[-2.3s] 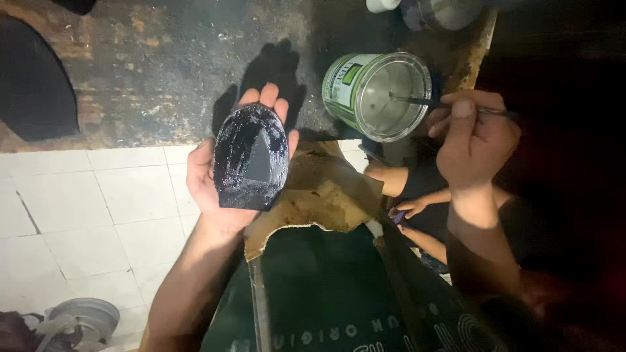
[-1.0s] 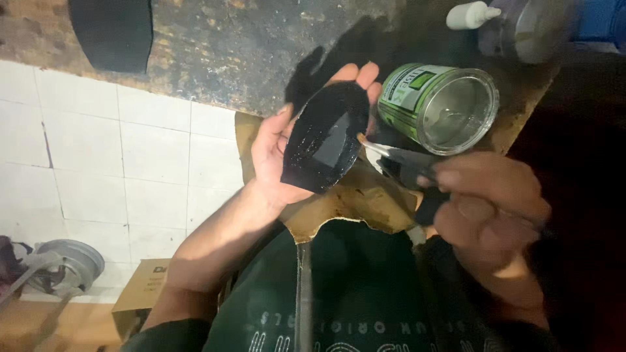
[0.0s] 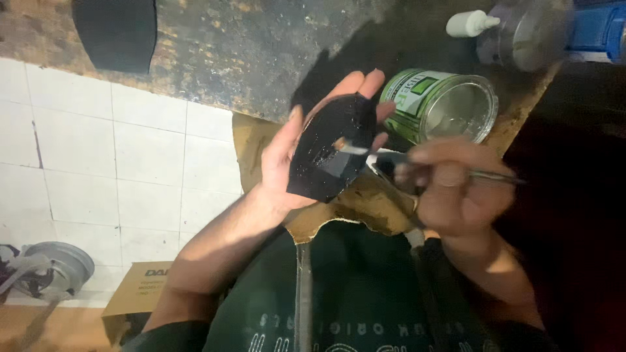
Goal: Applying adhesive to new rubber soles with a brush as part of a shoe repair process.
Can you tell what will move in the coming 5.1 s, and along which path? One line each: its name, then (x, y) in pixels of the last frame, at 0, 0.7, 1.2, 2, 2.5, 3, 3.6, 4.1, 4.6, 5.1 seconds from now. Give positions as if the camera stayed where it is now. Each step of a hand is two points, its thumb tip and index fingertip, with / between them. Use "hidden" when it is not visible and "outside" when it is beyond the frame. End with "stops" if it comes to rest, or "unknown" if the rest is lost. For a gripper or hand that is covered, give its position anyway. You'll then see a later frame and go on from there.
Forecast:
black rubber half sole: (332, 148) (328, 139) (328, 137) (329, 134) (315, 127) (319, 127) (322, 125) (327, 126) stops
thin dark-handled brush: (425, 163) (388, 174) (382, 172) (384, 162) (529, 146) (512, 129) (571, 144) (453, 180) (415, 157) (430, 152)
left hand: (297, 111)/(357, 77) (298, 105)/(348, 69) (301, 103)/(348, 68) (304, 101)/(348, 68) (286, 94)/(329, 62) (293, 93)/(334, 64) (294, 92)/(340, 61) (299, 93)/(350, 61) (303, 91)/(351, 61) (301, 88)/(351, 58)
right hand: (438, 154)/(413, 158) (394, 168)/(372, 167) (393, 168)/(370, 164) (396, 157)/(369, 163) (573, 147)/(545, 144) (538, 123)/(513, 125) (613, 142)/(600, 141) (491, 199)/(453, 177) (420, 151)/(398, 152) (435, 142)/(410, 146)

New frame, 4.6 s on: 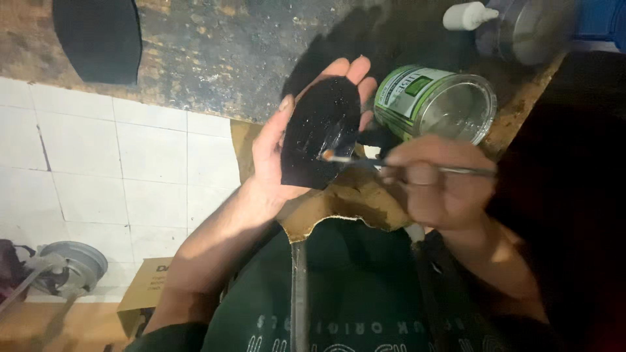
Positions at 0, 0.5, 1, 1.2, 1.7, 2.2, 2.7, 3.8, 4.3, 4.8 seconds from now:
black rubber half sole: (321, 132) (320, 128) (319, 127) (317, 127) (317, 128) (308, 126) (310, 126) (321, 129) stops
thin dark-handled brush: (409, 165) (425, 159) (416, 148) (376, 175) (408, 158) (487, 166) (512, 136) (437, 200) (422, 186) (418, 171)
left hand: (291, 100)/(343, 64) (289, 96)/(342, 61) (288, 95)/(340, 59) (287, 94)/(339, 59) (287, 96)/(338, 60) (276, 95)/(326, 58) (278, 92)/(323, 59) (289, 97)/(341, 59) (288, 100)/(341, 61) (293, 100)/(342, 61)
right hand: (413, 160)/(392, 159) (430, 149)/(404, 152) (420, 146)/(400, 144) (385, 167)/(366, 169) (409, 154)/(385, 156) (534, 173)/(494, 161) (530, 134)/(507, 131) (454, 199)/(436, 198) (424, 180)/(405, 173) (415, 173)/(403, 168)

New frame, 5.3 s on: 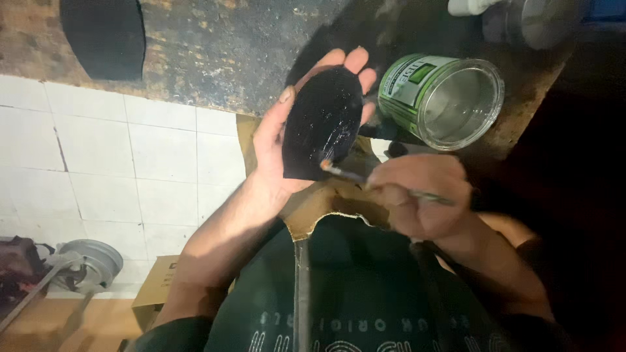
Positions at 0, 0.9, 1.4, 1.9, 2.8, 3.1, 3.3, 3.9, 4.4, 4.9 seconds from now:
black rubber half sole: (322, 123) (280, 142) (169, 165) (55, 165) (51, 108) (78, 52) (89, 37) (84, 38) stops
black rubber half sole: (103, 29) (103, 29) (103, 29) (87, 17) (150, 61) (211, 115) (223, 147) (102, 141) (102, 117) (229, 189)
thin dark-handled brush: (387, 186) (422, 183) (272, 127) (94, 25) (136, 78) (208, 123) (240, 159) (132, 189) (216, 134) (349, 98)
left hand: (290, 94)/(337, 56) (177, 117)/(290, 81) (63, 179)/(140, 137) outside/(11, 138) outside/(17, 95) outside/(43, 25) outside/(47, 1) (43, 138)/(112, 102) (60, 114)/(71, 97) (155, 137)/(245, 148)
right hand: (391, 185)/(377, 182) (468, 177)/(438, 170) (242, 171)/(232, 164) (99, 101)/(63, 42) (135, 121)/(114, 91) (183, 155)/(173, 145) (195, 190)/(195, 176) (119, 235)/(84, 211) (162, 178)/(169, 160) (282, 174)/(287, 158)

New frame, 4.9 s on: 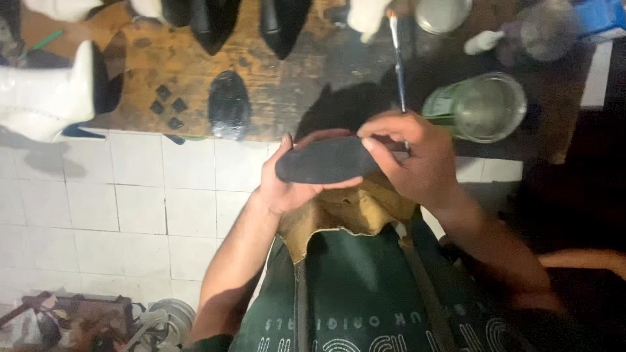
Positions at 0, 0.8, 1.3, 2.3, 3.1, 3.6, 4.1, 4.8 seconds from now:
black rubber half sole: (328, 160) (412, 165) (370, 171) (367, 146) (369, 146) (386, 146) (403, 157) (406, 158)
thin dark-handled brush: (400, 83) (477, 91) (502, 65) (560, 99) (539, 97) (575, 110) (517, 172) (475, 142)
left hand: (288, 129)/(338, 131) (368, 178)/(390, 139) (334, 183)/(350, 138) (337, 165)/(350, 139) (333, 164)/(355, 135) (345, 160)/(372, 124) (389, 187)/(393, 144) (400, 188)/(392, 147)
right hand: (363, 141)/(366, 127) (464, 141)/(457, 132) (473, 118)/(465, 118) (570, 91)/(558, 96) (548, 85)/(538, 94) outside/(613, 90) (558, 175)/(534, 176) (492, 158)/(470, 152)

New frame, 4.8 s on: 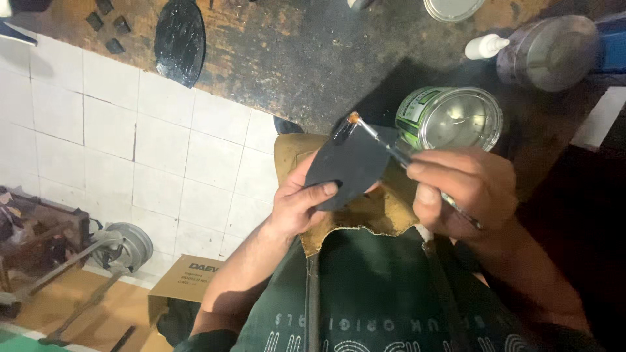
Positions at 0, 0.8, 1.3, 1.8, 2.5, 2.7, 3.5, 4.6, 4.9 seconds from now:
black rubber half sole: (349, 161) (343, 153) (342, 149) (341, 147) (331, 147) stops
thin dark-handled brush: (415, 169) (431, 173) (418, 171) (416, 159) (447, 162) (409, 176) (425, 180) (440, 160) (449, 164)
left hand: (335, 191)/(337, 145) (332, 176)/(325, 130) (329, 172)/(319, 125) (329, 171)/(317, 124) (321, 171)/(308, 126) (324, 174)/(309, 128) (326, 173)/(312, 127) (324, 174)/(311, 128) (325, 175)/(316, 129)
right hand: (423, 193)/(408, 178) (432, 183)/(429, 168) (424, 180)/(415, 164) (424, 167)/(410, 151) (449, 169)/(440, 157) (416, 184)/(403, 166) (427, 185)/(416, 169) (445, 159)/(426, 152) (454, 160)/(435, 162)

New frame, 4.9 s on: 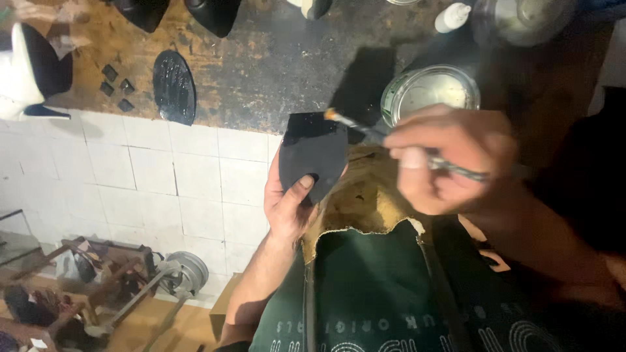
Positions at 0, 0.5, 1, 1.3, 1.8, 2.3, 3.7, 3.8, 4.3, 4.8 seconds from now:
black rubber half sole: (314, 154) (313, 159) (313, 162) (315, 162) (324, 161) (319, 159) (326, 155) (327, 154) (320, 157) (302, 144)
thin dark-handled brush: (407, 149) (407, 151) (409, 144) (420, 153) (390, 170) (383, 167) (372, 181) (384, 167) (449, 150) (363, 128)
left hand: (307, 181)/(294, 139) (306, 186)/(293, 146) (307, 189)/(293, 149) (308, 188)/(295, 148) (316, 188)/(300, 145) (310, 186)/(296, 146) (320, 182)/(301, 147) (321, 182)/(302, 147) (312, 182)/(306, 150) (302, 180)/(284, 142)
right hand: (409, 143)/(396, 149) (408, 154)/(395, 152) (409, 142)/(401, 145) (424, 183)/(410, 152) (400, 169)/(381, 162) (385, 169)/(378, 161) (369, 183)/(349, 172) (369, 176)/(353, 166) (473, 145)/(442, 144) (337, 168)/(350, 137)

